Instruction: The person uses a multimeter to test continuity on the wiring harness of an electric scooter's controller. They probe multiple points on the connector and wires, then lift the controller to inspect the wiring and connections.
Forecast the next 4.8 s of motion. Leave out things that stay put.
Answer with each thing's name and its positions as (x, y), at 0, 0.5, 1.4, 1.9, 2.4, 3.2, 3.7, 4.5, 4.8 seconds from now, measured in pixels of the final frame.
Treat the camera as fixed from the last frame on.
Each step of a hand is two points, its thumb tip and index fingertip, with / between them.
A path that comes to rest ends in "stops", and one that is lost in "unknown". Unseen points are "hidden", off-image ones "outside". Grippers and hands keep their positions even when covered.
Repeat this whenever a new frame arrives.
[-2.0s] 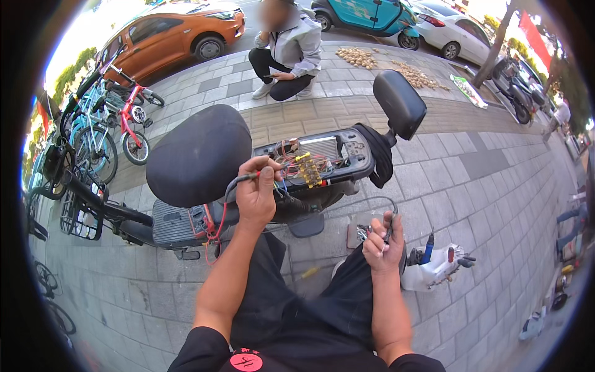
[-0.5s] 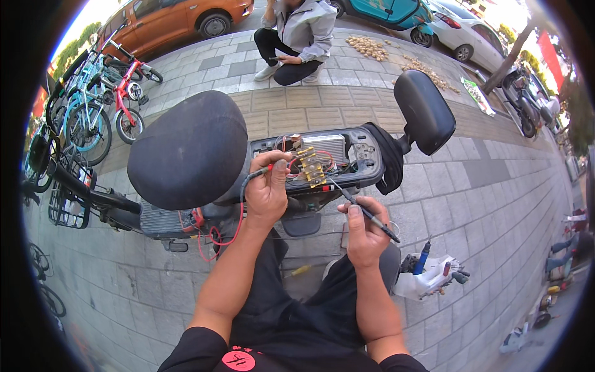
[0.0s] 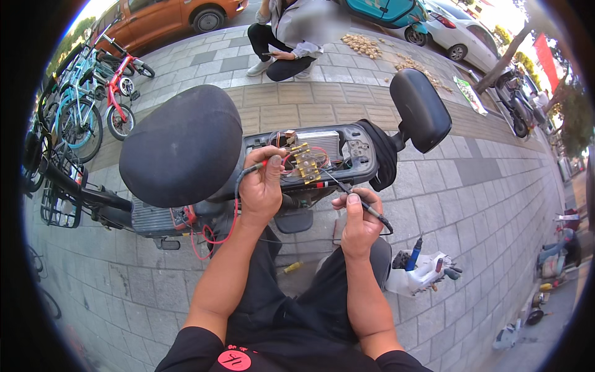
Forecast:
red multimeter probe: (263, 164) (263, 164) (272, 163) (275, 162) (286, 162) (278, 165) stops
black multimeter probe: (358, 200) (348, 206) (344, 204) (347, 203) (359, 191) (350, 205) (358, 196) (358, 200) (353, 206)
left hand: (279, 160)/(276, 152) (279, 160)/(279, 151) (284, 160)/(283, 151) (287, 158)/(287, 151) (296, 156)/(290, 149) (291, 160)/(289, 153) stops
right hand: (351, 198)/(354, 191) (335, 205)/(341, 197) (335, 203)/(341, 195) (338, 202)/(343, 193) (354, 190)/(356, 184) (341, 203)/(345, 196) (352, 196)/(354, 191) (350, 198)/(352, 192) (342, 203)/(348, 195)

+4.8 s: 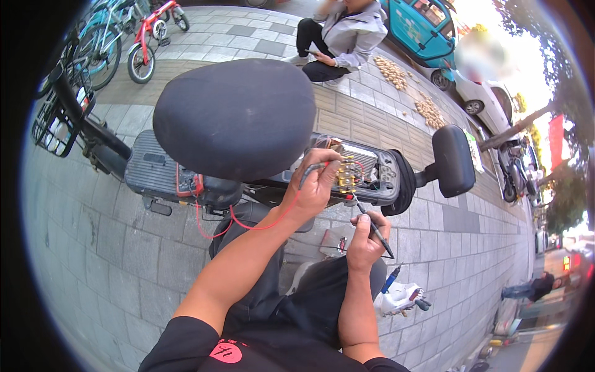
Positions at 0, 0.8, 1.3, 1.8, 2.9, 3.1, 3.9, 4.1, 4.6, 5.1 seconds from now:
red multimeter probe: (325, 165) (307, 171) (285, 203) (290, 202) (291, 200) (292, 199) (293, 200) (288, 202) (253, 243) (279, 233)
black multimeter probe: (371, 223) (366, 227) (370, 187) (376, 194) (383, 161) (379, 162) (388, 193) (357, 224) (304, 233) (310, 248)
left hand: (336, 165)/(337, 159) (323, 171)/(324, 161) (305, 200)/(309, 192) (307, 201)/(311, 193) (307, 199)/(310, 194) (309, 199)/(311, 193) (308, 201)/(311, 191) (302, 203)/(304, 190) (273, 237)/(276, 218) (70, 80)/(78, 90)
right hand: (363, 218)/(369, 213) (364, 225)/(365, 221) (353, 185)/(359, 171) (367, 180)/(368, 178) (363, 158)/(364, 161) (356, 164)/(354, 166) (384, 172)/(379, 171) (343, 209)/(335, 198) (298, 221)/(278, 216) (308, 227)/(298, 226)

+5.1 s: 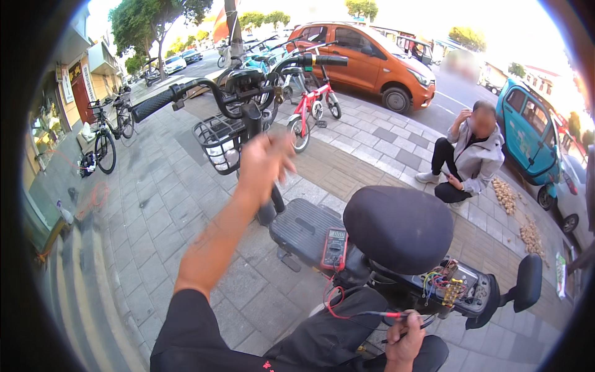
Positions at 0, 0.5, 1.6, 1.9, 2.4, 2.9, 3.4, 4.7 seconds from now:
red multimeter probe: (392, 315) (383, 316) (370, 317) (373, 318) (373, 323) (383, 282) (386, 267) (420, 273)
black multimeter probe: (409, 331) (414, 326) (406, 329) (410, 331) (409, 334) (420, 348) (429, 362) (443, 341)
left hand: (289, 141)/(289, 150) (276, 69)/(278, 90) (255, 67)/(258, 73) (268, 83)/(274, 87) (374, 335)/(378, 318) (384, 288)/(380, 278) (398, 265)/(395, 255) (422, 280)/(417, 274)
right hand: (415, 315)/(407, 314) (406, 315)/(397, 319) (393, 317)/(385, 314) (395, 319)/(387, 316) (395, 323)/(387, 318) (414, 336)/(409, 333) (426, 356)/(432, 350) (438, 351)/(443, 344)

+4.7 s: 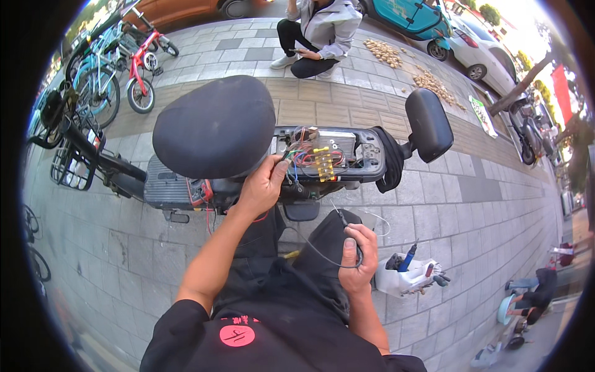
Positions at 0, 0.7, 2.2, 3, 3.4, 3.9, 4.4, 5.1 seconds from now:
red multimeter probe: (282, 160) (298, 154) (273, 163) (267, 162) (265, 163) (267, 165) (274, 159) (288, 152)
black multimeter probe: (347, 226) (339, 225) (343, 221) (343, 185) (332, 196) (334, 198) (341, 190) (351, 178)
yellow terminal block with wires: (324, 164) (324, 164) (313, 172) (307, 177) (307, 180) (308, 180) (319, 171) (326, 168)
left hand: (286, 167)/(281, 163) (307, 160)/(303, 158) (289, 173)/(277, 168) (280, 180)/(271, 168) (279, 181)/(271, 168) (281, 183)/(273, 169) (296, 168)/(278, 166) (311, 160)/(306, 155)
right hand: (347, 239)/(348, 229) (338, 231)/(338, 222) (344, 230)/(344, 221) (333, 179)/(327, 185) (329, 192)/(323, 192) (331, 196)/(325, 198) (341, 187)/(334, 190) (349, 173)/(347, 183)

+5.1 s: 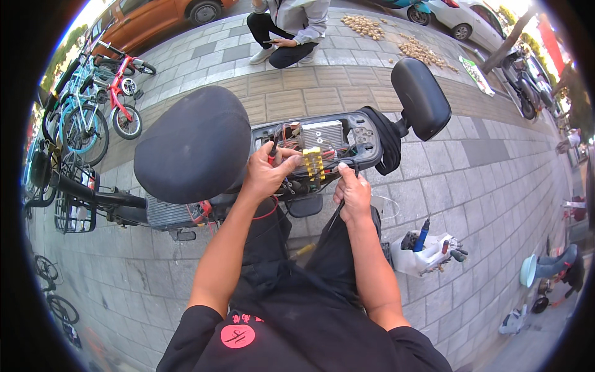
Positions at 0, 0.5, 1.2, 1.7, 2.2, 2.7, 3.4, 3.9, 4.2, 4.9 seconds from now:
red multimeter probe: (272, 153) (279, 152) (279, 177) (273, 196) (274, 178) (276, 170) (277, 167) (279, 168) (281, 167) (289, 164)
black multimeter probe: (346, 167) (363, 228) (356, 239) (355, 242) (352, 246) (349, 243) (338, 208) (338, 206) (338, 202) (348, 202)
left hand: (298, 157)/(293, 153) (300, 152)/(292, 152) (281, 180)/(289, 161) (288, 199)/(296, 178) (292, 178)/(297, 165) (292, 169)/(297, 159) (292, 163)/(297, 157) (294, 164)/(298, 158) (296, 164)/(299, 157) (303, 161)/(305, 154)
right hand: (342, 163)/(342, 174) (356, 219)/(357, 220) (363, 231)/(357, 232) (362, 234)/(355, 236) (354, 240)/(350, 240) (354, 238)/(349, 238) (335, 216)/(336, 205) (335, 212)/(336, 202) (336, 211)/(337, 199) (344, 204)/(343, 196)

